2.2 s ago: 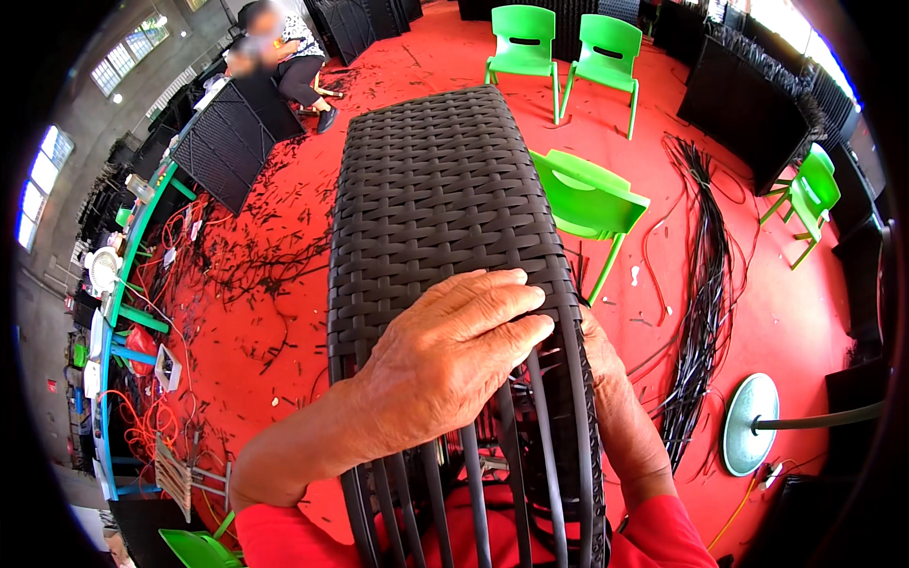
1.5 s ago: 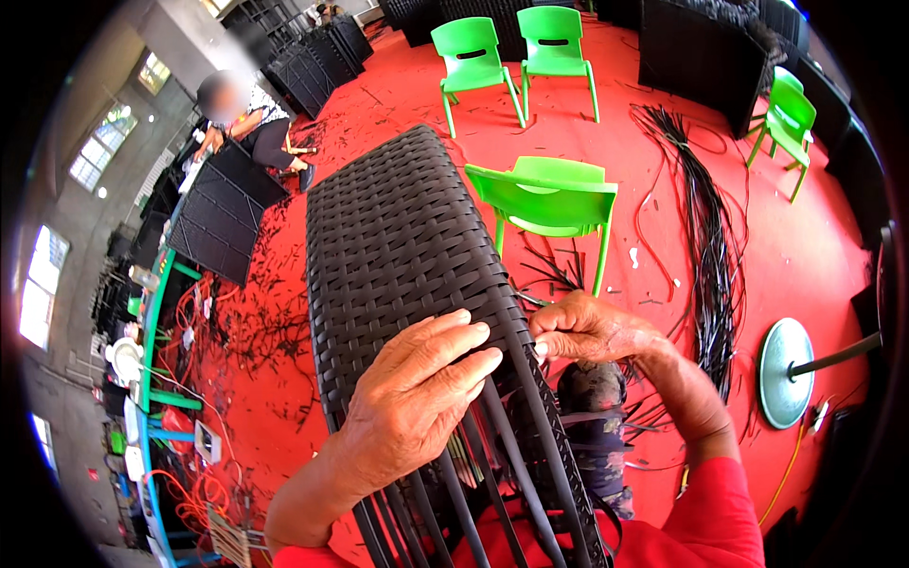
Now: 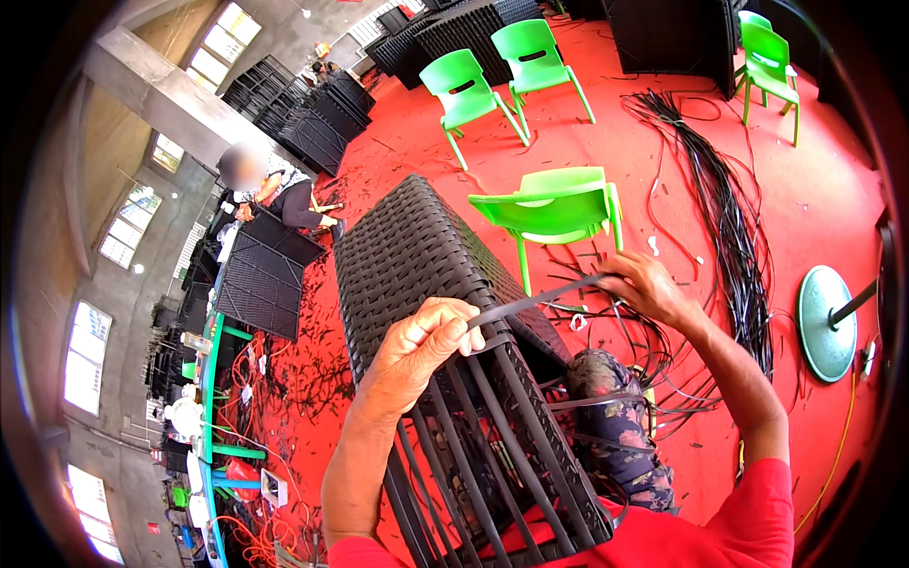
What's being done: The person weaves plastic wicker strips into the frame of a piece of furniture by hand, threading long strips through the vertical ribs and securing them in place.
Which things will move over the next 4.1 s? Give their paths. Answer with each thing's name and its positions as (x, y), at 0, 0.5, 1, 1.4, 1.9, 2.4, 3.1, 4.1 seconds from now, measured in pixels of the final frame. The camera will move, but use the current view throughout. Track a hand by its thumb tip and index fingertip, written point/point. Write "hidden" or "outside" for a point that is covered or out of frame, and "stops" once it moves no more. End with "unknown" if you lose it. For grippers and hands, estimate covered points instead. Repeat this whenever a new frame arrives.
black woven wicker furniture frame: (443, 334) (458, 378) (458, 378) (458, 378) (458, 378) (458, 378) (458, 378) (472, 374)
long black plastic wicker strip: (540, 298) (588, 325) (656, 333) (655, 331) (483, 302) (509, 311) (505, 280) (531, 325)
left hand: (460, 328)/(463, 350) (452, 340)/(449, 346) (437, 319)/(438, 328) (436, 304)/(444, 312) (433, 311)/(454, 295) (417, 295)/(441, 306) (429, 325)/(410, 292) (482, 358)/(480, 341)
right hand: (607, 289)/(609, 277) (751, 390)/(752, 396) (794, 410)/(790, 408) (805, 364)/(804, 353) (526, 320)/(511, 304) (588, 323)/(581, 323) (311, 371)/(290, 341) (564, 311)/(577, 322)

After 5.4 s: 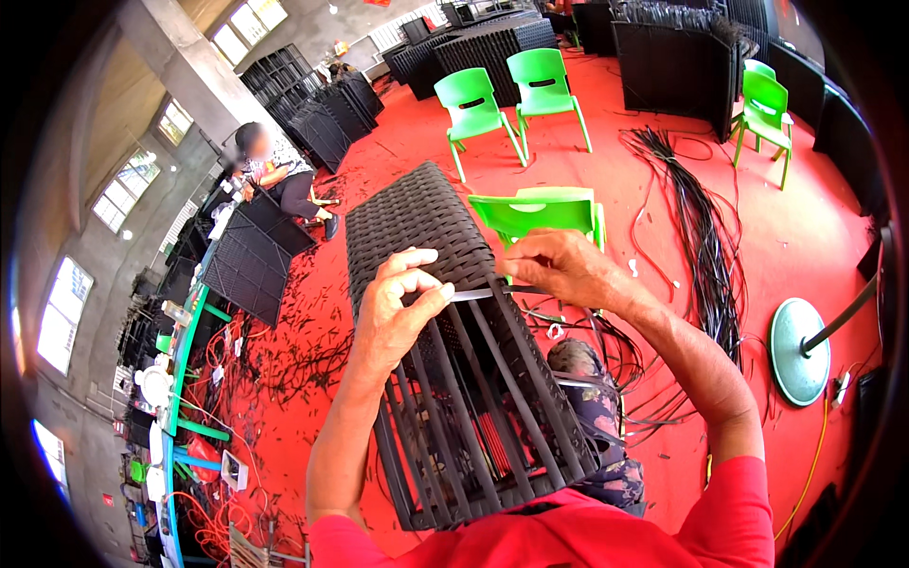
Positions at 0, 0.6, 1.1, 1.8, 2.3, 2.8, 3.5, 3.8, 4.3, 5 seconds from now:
black woven wicker furniture frame: (454, 319) (462, 328) (448, 342) (456, 343) (455, 346) (432, 357) (443, 358) (444, 347) (449, 354) (437, 352)
long black plastic wicker strip: (476, 294) (470, 308) (408, 320) (436, 323) (432, 329) (392, 358) (406, 342) (405, 349) (410, 344) (398, 346)
left hand: (447, 293)/(444, 297) (460, 326)/(457, 315) (387, 320)/(393, 328) (424, 346)/(426, 326) (427, 343)/(427, 330) (378, 365)/(383, 362) (404, 364)/(403, 343) (392, 361)/(393, 356) (390, 357)/(393, 354) (374, 353)/(382, 351)
right hand: (505, 274)/(501, 271) (485, 303)/(505, 300) (427, 316)/(433, 307) (457, 323)/(484, 317) (441, 332)/(469, 321) (389, 353)/(414, 344) (409, 339)/(432, 331) (415, 421)/(417, 411) (451, 484)/(460, 462) (448, 464)/(445, 448)

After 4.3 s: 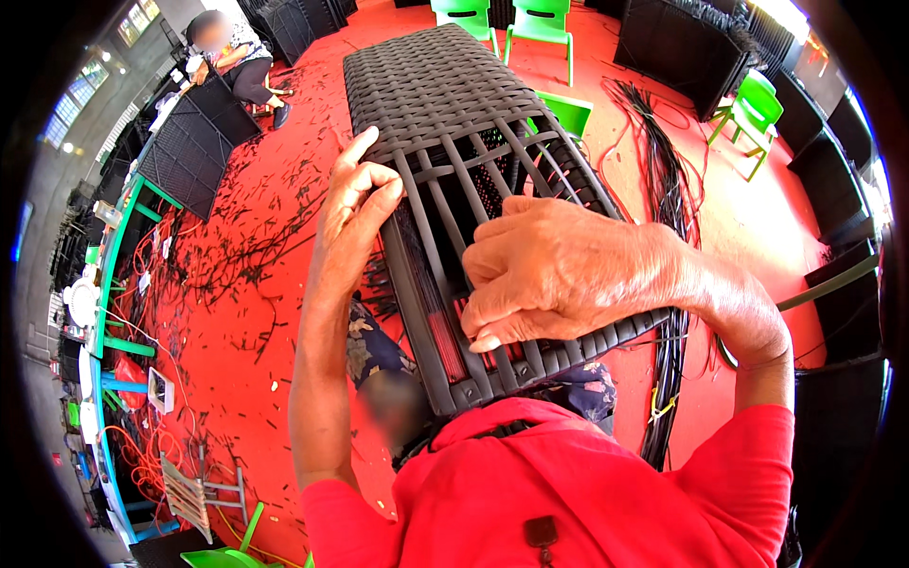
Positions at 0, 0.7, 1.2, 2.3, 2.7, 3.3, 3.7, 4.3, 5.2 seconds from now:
black woven wicker furniture frame: (483, 185) (472, 179) (448, 181) (411, 198) (408, 204) (399, 217) (410, 220) (394, 231) (423, 225)
long black plastic wicker strip: (423, 176) (407, 178) (387, 192) (405, 190) (395, 209) (402, 225) (417, 231) (400, 241) (426, 248)
left hand: (398, 186)/(395, 189) (375, 182)/(381, 185) (348, 199)/(364, 204) (397, 210)/(421, 196) (392, 216)/(398, 231) (395, 243)/(432, 226) (404, 231)/(436, 230) (408, 239)/(419, 251) (417, 252)/(449, 229)
right hand: (491, 344)/(495, 317) (495, 311)/(480, 295) (388, 150)/(389, 148) (399, 174)/(435, 166) (395, 177)/(410, 163) (383, 212)/(392, 208) (404, 208)/(415, 204) (356, 214)/(369, 209) (413, 232)/(423, 223)

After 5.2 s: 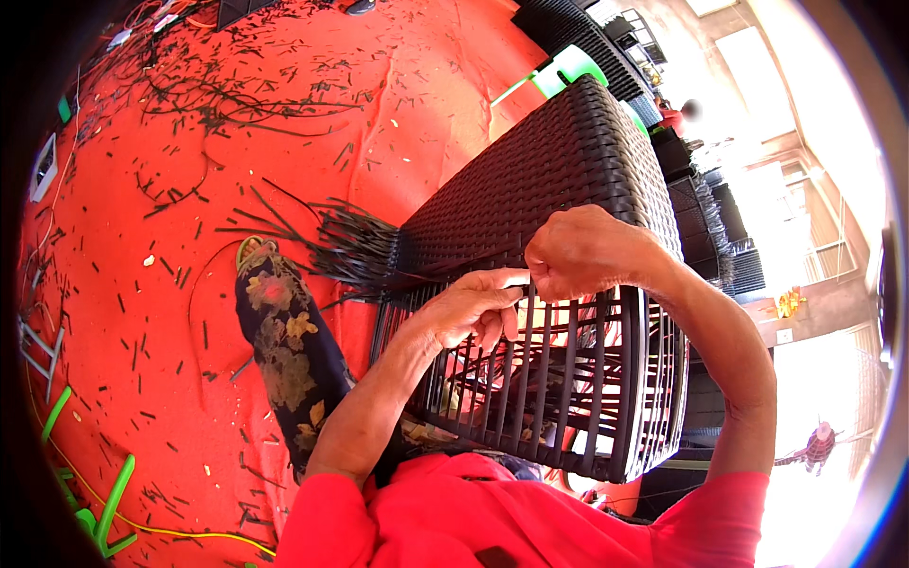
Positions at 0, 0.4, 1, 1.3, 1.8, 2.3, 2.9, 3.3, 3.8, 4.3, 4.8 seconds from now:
black woven wicker furniture frame: (543, 270) (536, 270) (533, 277) (540, 279) (546, 282) (540, 280) (543, 287) (546, 287) (543, 291) (544, 291) (548, 285)
long black plastic wicker strip: (527, 290) (515, 285) (494, 285) (529, 292) (530, 295) (517, 293) (527, 300) (520, 293) (502, 313) stops
left hand: (518, 286)/(533, 280) (503, 281)/(496, 292) (481, 275)/(489, 287) (511, 292)/(524, 287) (523, 295)/(517, 308) (502, 283)/(502, 305) (521, 305)/(531, 308) (512, 304)/(507, 308) (494, 308)/(491, 317) (503, 313)/(503, 323) (504, 308)/(494, 315)
right hand: (550, 277)/(557, 274) (533, 259)/(532, 259) (513, 278)/(509, 278) (547, 284)/(548, 284) (538, 275)/(535, 266) (531, 295)/(537, 295) (545, 303)/(550, 299) (528, 293)/(513, 286) (529, 324)/(511, 314) (532, 310)/(524, 310) (524, 319)/(524, 319)

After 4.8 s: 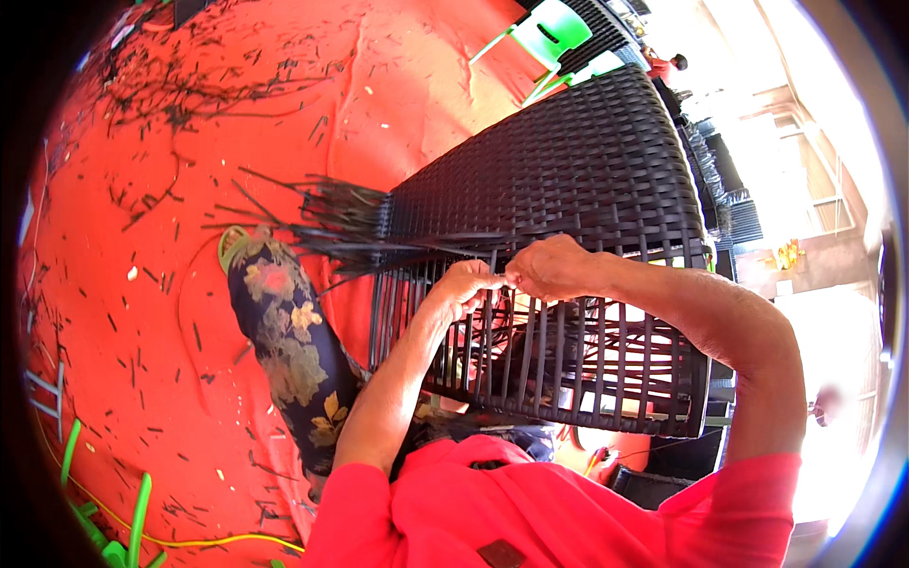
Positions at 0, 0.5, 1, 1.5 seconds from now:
black woven wicker furniture frame: (547, 248) (571, 235) (568, 229) (562, 226)
long black plastic wicker strip: (504, 280) (485, 277) (483, 278) (476, 283)
left hand: (501, 275)/(491, 284) (492, 280)/(488, 287) (483, 289)/(490, 281) (474, 289)/(481, 284)
right hand: (524, 287)/(524, 286) (514, 300)/(506, 288) (513, 304)/(497, 296) (511, 308)/(496, 294)

